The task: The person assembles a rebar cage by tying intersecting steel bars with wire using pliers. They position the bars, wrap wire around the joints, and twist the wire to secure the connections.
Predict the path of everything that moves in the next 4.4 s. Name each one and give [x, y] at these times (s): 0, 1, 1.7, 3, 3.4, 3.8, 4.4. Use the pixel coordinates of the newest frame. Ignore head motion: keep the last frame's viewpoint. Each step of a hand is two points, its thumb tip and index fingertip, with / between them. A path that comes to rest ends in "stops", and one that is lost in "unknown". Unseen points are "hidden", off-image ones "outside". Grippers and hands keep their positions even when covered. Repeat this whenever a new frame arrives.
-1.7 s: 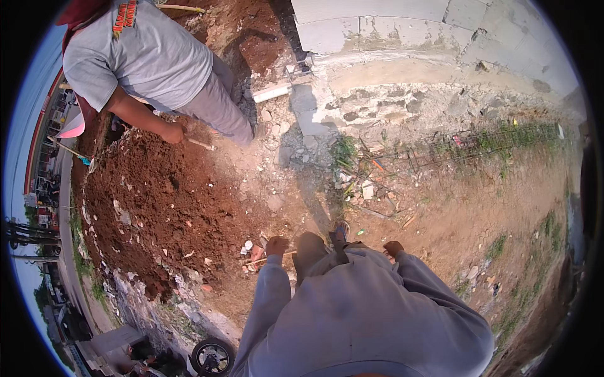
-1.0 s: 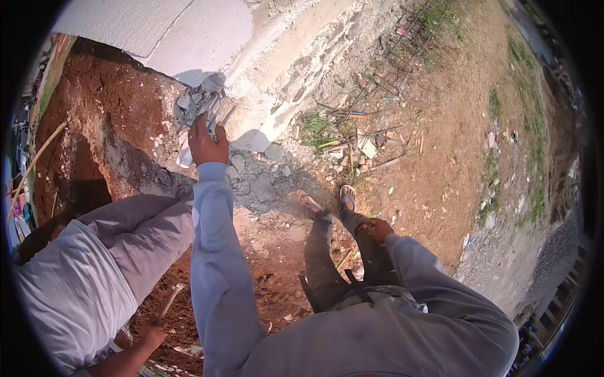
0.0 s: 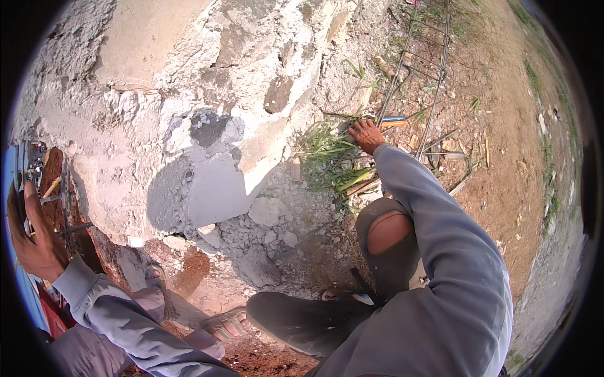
rusty hooked rebar rod: [347, 117] [377, 86] [350, 209] [71, 343] hidden hidden hidden
right hand: [358, 139]/[352, 131] [367, 90]/[368, 86] [393, 366]/[343, 353] [385, 202]/[389, 194] [376, 202]/[379, 195] [382, 198]/[387, 192] [389, 198]/[394, 195]

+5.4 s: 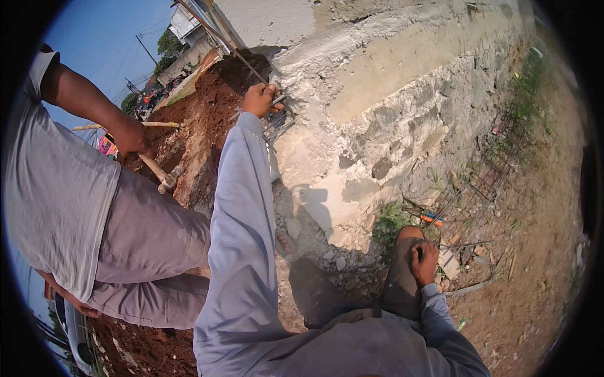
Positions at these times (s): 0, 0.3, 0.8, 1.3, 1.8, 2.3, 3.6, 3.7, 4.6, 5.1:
rusty hooked rebar rod: [242, 58] [253, 59] [256, 64] [258, 66] [254, 60] [252, 60] [249, 62] [252, 63] [265, 61] [267, 57]
left hand: [275, 86]/[276, 91] [280, 90]/[277, 96] [280, 88]/[282, 98] [281, 88]/[282, 97] [283, 94]/[281, 94] [280, 91]/[279, 91] [282, 98]/[280, 96] [283, 98]/[281, 97] [288, 90]/[286, 92] [289, 89]/[287, 93]

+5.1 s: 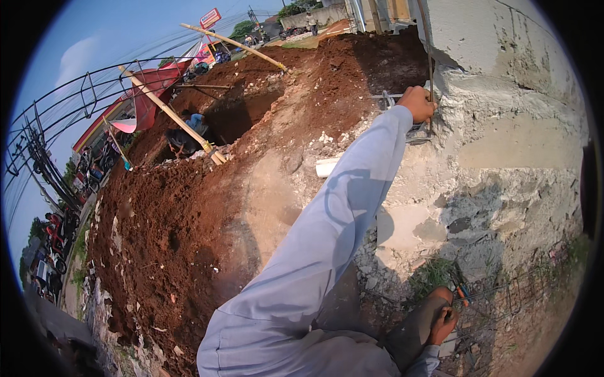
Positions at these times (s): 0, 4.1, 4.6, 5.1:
rusty hooked rebar rod: [430, 66] hidden [395, 52] [390, 50]
left hand: [436, 108]/[431, 110] [402, 79]/[397, 75] [403, 86]/[401, 87] [399, 87]/[394, 83]
right hand: [447, 309]/[445, 314] [383, 374]/[382, 375] [400, 354]/[404, 354] [431, 354]/[429, 356]

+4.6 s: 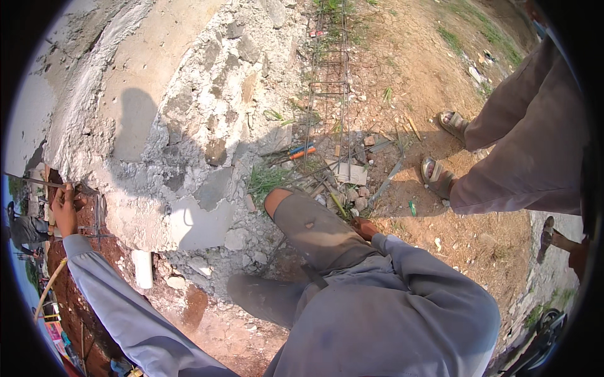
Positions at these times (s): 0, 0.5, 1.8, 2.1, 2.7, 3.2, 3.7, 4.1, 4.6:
rusty hooked rebar rod: [40, 182] [38, 186] [44, 144] hidden [128, 148] [283, 184] hidden hidden hidden
left hand: [66, 186]/[69, 185] [67, 190]/[66, 190] [83, 165]/[82, 163] [39, 205]/[45, 203] [146, 225]/[156, 216] [286, 237]/[289, 238] outside/[292, 369] outside outside
right hand: [349, 228]/[351, 222] [358, 194]/[360, 195] [315, 196]/[321, 186] [305, 208]/[312, 195] [320, 215]/[324, 195] [378, 259]/[378, 232] [397, 313]/[398, 290] [249, 317]/[263, 303] [199, 374]/[210, 367]

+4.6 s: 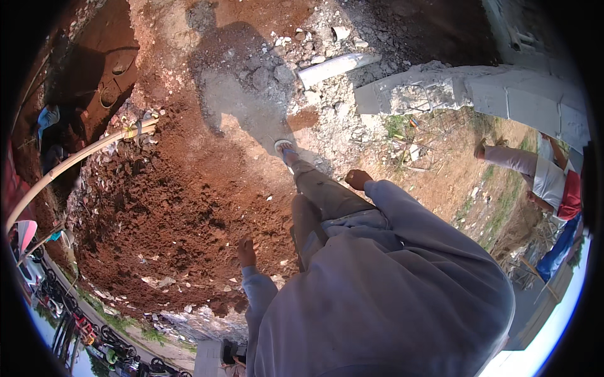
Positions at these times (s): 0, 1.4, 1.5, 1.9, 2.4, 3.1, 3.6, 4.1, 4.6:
left hand: [250, 239]/[248, 235] [114, 63]/[119, 65] [116, 64]/[119, 66] [109, 24]/[114, 26] unknown
right hand: [346, 179]/[348, 178] outside outside unknown

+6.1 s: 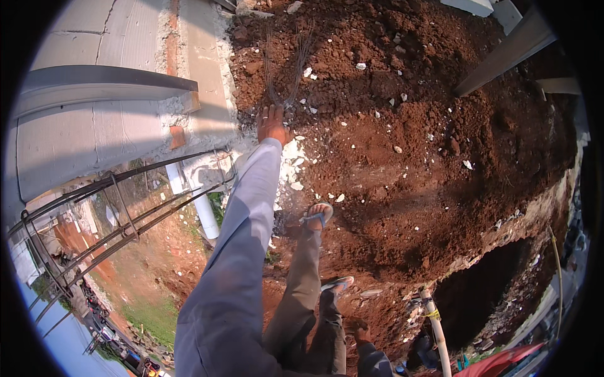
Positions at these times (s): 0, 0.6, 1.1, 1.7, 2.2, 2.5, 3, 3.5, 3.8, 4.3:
bundle of thin tie wire: [285, 83] [295, 79] [307, 144] outside outside [490, 345] [560, 290] hidden hidden hidden
left hand: [286, 129]/[278, 106] [307, 105]/[299, 87] [301, 165]/[295, 160] outside outside [479, 345]/[476, 340] [559, 288]/[555, 289] unknown
right hand: [355, 321]/[352, 319] [335, 325]/[332, 325] [339, 313]/[335, 312] outside outside [476, 354]/[472, 355] [522, 341]/[520, 340] unknown

